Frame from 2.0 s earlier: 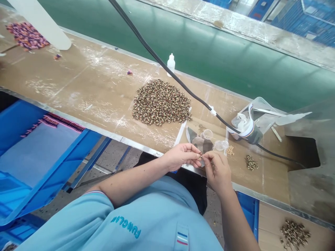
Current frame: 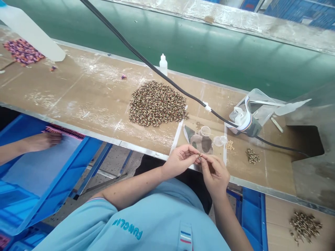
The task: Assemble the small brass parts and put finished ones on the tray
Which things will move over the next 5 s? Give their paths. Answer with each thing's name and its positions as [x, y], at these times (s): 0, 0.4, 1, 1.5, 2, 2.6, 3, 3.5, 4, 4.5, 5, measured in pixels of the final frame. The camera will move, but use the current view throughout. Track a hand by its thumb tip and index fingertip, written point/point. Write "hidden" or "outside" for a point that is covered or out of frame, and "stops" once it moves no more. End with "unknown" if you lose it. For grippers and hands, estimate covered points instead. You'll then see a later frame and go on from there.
small brass part: [200, 155] [200, 156] [201, 158] [201, 159] [239, 158] hidden hidden hidden hidden hidden hidden
right hand: [203, 159]/[200, 155] [202, 164]/[201, 156] [204, 161]/[202, 155] [204, 161]/[203, 160] [240, 159]/[239, 161] [232, 150]/[230, 150] [233, 153]/[231, 155] [206, 156]/[203, 156] stops

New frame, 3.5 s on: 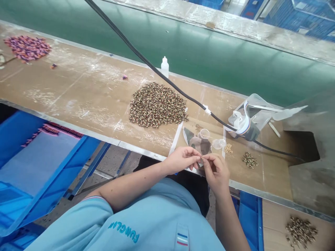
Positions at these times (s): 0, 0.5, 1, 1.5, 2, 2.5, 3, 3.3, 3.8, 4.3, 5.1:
left hand: [205, 158]/[201, 159] [205, 159]/[200, 158] [204, 158]/[200, 158] [203, 159]/[201, 159] [201, 157]/[201, 157] [201, 157]/[202, 157] [200, 155]/[201, 156] [201, 156]/[201, 155] [206, 161]/[200, 156] [204, 159]/[202, 156] [164, 123]/[167, 124]
right hand: [204, 158]/[202, 159] [204, 159]/[201, 157] [203, 159]/[201, 158] [202, 160]/[201, 158] [202, 158]/[201, 158] [201, 160]/[200, 156] [201, 158]/[199, 157] [201, 157]/[199, 157] [203, 157]/[198, 155] [205, 159]/[199, 159] [207, 155]/[207, 155]

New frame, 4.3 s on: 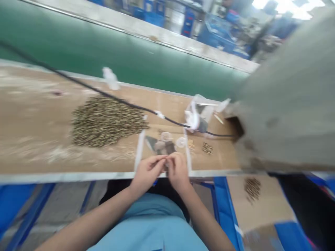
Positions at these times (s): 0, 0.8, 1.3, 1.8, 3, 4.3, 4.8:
left hand: [168, 160]/[169, 158] [122, 137]/[127, 137] [121, 135]/[125, 137] [165, 156]/[162, 155] [167, 160]/[166, 156] [162, 155]/[161, 154] [162, 157]/[161, 155]
right hand: [170, 160]/[165, 162] [172, 155]/[173, 155] unknown

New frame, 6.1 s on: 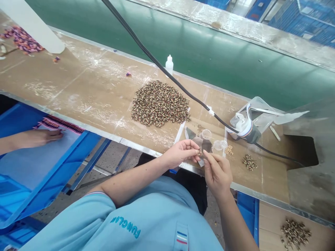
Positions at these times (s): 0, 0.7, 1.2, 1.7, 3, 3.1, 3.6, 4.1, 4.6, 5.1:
small brass part: [200, 151] [198, 154] [198, 155] [201, 156] [182, 142] [183, 142] [191, 141] [190, 140] stops
left hand: [202, 152]/[197, 150] [202, 152]/[197, 150] [203, 155]/[198, 153] [204, 157]/[201, 155] [177, 143]/[182, 145] [177, 143]/[183, 145] [186, 142]/[190, 143] [186, 141]/[191, 143] [185, 141]/[190, 143] [190, 139]/[185, 137]
right hand: [206, 161]/[203, 151] [203, 158]/[202, 155] [201, 159]/[200, 157] [204, 160]/[203, 157] [191, 142]/[191, 139] [194, 143]/[193, 140] [196, 144]/[191, 140] stops

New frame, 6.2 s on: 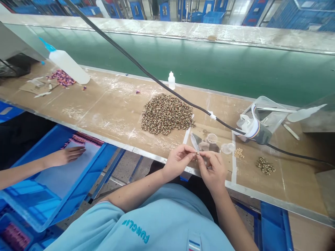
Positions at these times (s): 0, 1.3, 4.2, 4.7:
small brass part: [197, 153] [266, 174] hidden hidden
left hand: [196, 154]/[194, 153] [201, 169]/[202, 167] [219, 187]/[219, 186] unknown
right hand: [199, 156]/[199, 154] [269, 175]/[272, 173] [262, 156]/[261, 161] [279, 155]/[280, 168]

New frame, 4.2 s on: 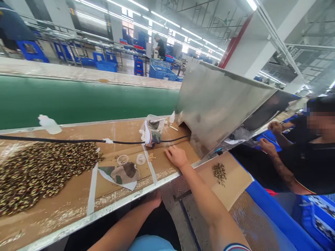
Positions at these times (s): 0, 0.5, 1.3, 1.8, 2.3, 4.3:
small bunch of assembled brass parts: hidden hidden [211, 168] [225, 182] hidden hidden
right hand: [165, 151]/[168, 154] [170, 145]/[174, 152] [208, 158]/[211, 161] [231, 172]/[227, 171] [233, 172]/[231, 171] unknown

